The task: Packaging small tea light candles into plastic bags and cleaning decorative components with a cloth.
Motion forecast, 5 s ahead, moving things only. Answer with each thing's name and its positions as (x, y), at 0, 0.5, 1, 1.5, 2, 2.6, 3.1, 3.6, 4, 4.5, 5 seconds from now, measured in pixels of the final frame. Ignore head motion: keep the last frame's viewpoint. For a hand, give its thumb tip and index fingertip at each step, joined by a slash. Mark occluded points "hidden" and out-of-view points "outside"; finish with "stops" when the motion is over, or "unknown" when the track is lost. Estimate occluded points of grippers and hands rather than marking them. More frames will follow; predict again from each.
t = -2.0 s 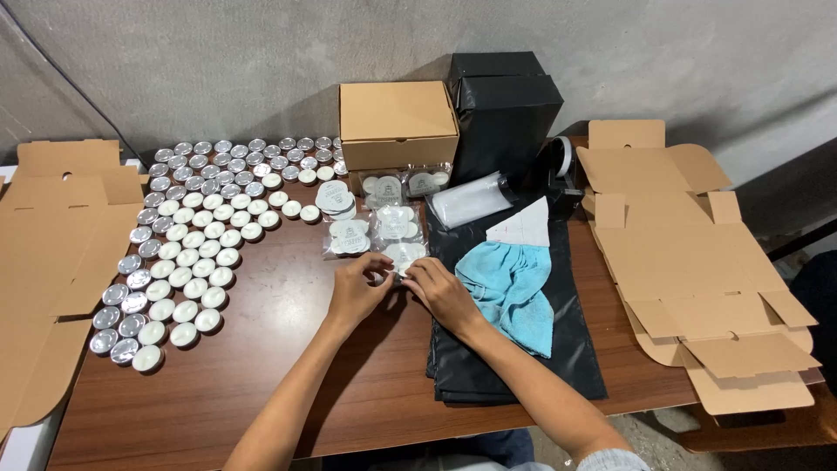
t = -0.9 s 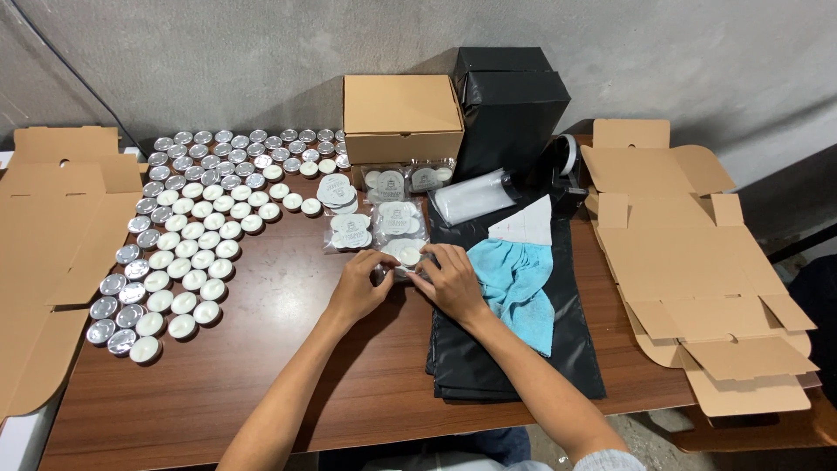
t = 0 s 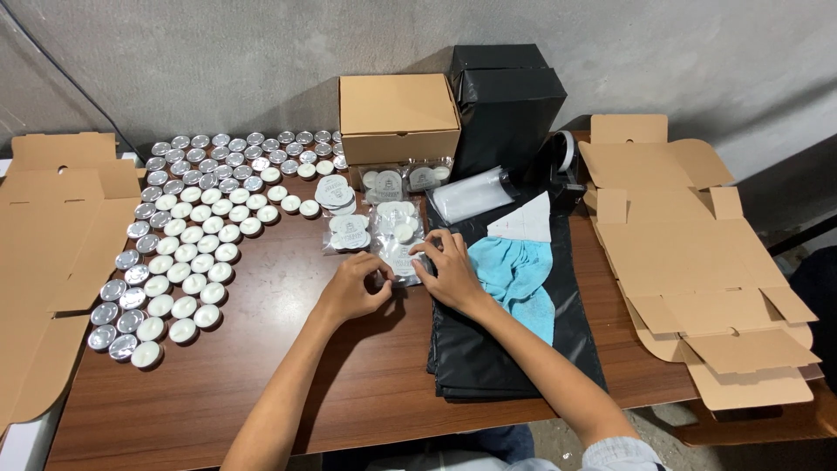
clear plastic bag: (398, 247) (394, 254) (397, 260) (403, 279) (407, 285) (405, 299) (401, 310) (360, 326) (340, 326) (343, 322) (335, 303)
white tea light candle: (404, 233) (403, 235) (406, 239) (410, 252) (414, 259) (417, 271) (418, 284) (364, 294) (351, 299) (353, 294) (352, 285)
left hand: (391, 283)/(391, 281) (393, 292)/(393, 288) (395, 302)/(396, 299) (379, 258)/(375, 254) (384, 270)/(379, 260) (390, 277)/(390, 269) (395, 287)/(394, 271) (362, 299)/(350, 282) (345, 312)/(327, 273) (341, 306)/(332, 286) (270, 289)/(228, 274)
right hand: (414, 261)/(415, 255) (400, 257)/(404, 252) (399, 261)/(402, 252) (414, 254)/(409, 250) (414, 257)/(426, 242) (420, 276)/(418, 255) (417, 285)/(418, 277) (373, 312)/(375, 294) (358, 345)/(349, 317) (360, 343)/(351, 316) (362, 338)/(356, 290)

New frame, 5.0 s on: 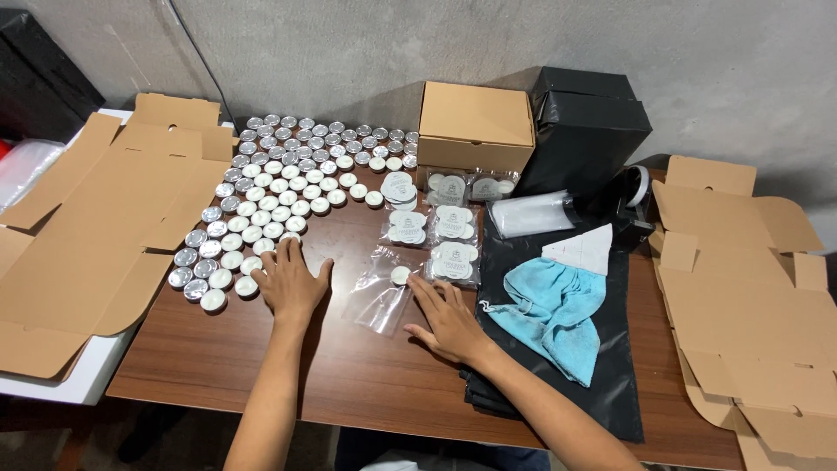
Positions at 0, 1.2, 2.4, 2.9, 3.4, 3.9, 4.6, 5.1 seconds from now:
white tea light candle: (289, 241) (534, 275) (536, 277) (536, 277) (546, 270) (540, 281) (547, 276) (547, 279)
left hand: (329, 264)/(296, 243) (529, 286)/(537, 260) (536, 330)/(531, 298) stops
right hand: (406, 327)/(408, 281) (579, 279)/(585, 278) (529, 286)/(537, 272) (530, 284)/(536, 272) (538, 276)/(547, 267) (530, 292)/(539, 272) (535, 284)/(541, 266) (536, 282)/(538, 272)

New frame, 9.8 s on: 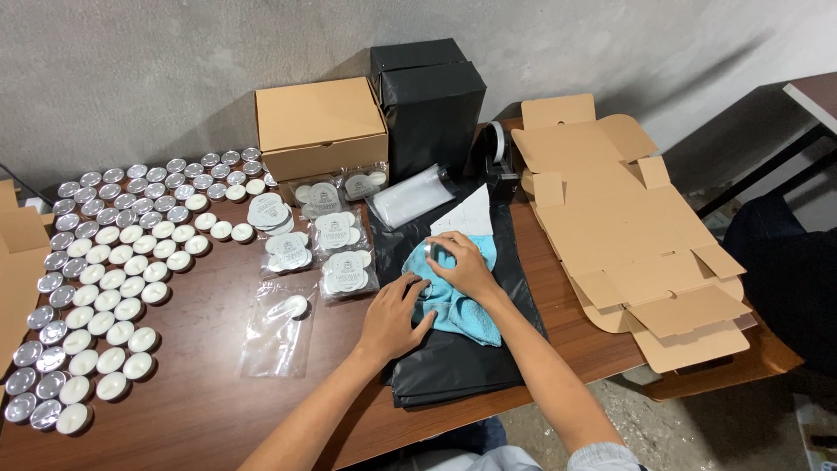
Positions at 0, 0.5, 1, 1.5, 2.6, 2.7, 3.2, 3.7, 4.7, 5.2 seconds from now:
white tea light candle: (430, 251) (430, 256) (435, 251) (426, 253) (301, 364) (300, 357) (296, 346) (260, 321) (270, 318) (266, 318)
light blue cloth: (455, 290) (455, 292) (455, 291) (440, 298) stops
left hand: (432, 311)/(427, 283) (432, 312)/(427, 283) (433, 311)/(427, 282) (293, 341)/(291, 309) (280, 358)/(278, 355) (280, 363)/(278, 359) (282, 366)/(280, 361) (278, 365)/(279, 362) (292, 382)/(291, 376) (289, 383)/(288, 378)
right hand: (426, 259)/(425, 241) (426, 268)/(428, 248) (431, 262)/(437, 245) (424, 265)/(422, 243) (305, 377)/(306, 360) (302, 372)/(305, 354) (302, 356)/(304, 345) (310, 359)/(310, 347) (287, 343)/(284, 336) (300, 326)/(305, 318)

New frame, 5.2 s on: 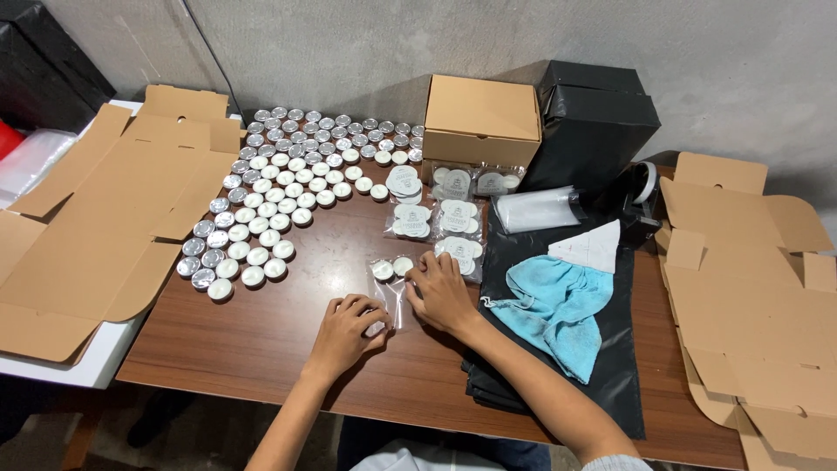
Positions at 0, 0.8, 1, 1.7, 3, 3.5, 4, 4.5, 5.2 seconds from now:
white tea light candle: (282, 249) (279, 253) (281, 248) (333, 252) (535, 272) (541, 266) stops
left hand: (385, 329)/(386, 325) (304, 269)/(297, 255) (295, 259)/(290, 252) (337, 263)/(323, 238) (539, 326)/(532, 291) stops
right hand: (408, 285)/(413, 280) (437, 301)/(437, 271) (494, 280)/(497, 260) (573, 274)/(577, 266) (529, 277)/(538, 266) (536, 271)/(548, 263) (543, 266)/(556, 263) (545, 269)/(550, 261) (538, 275)/(543, 261)

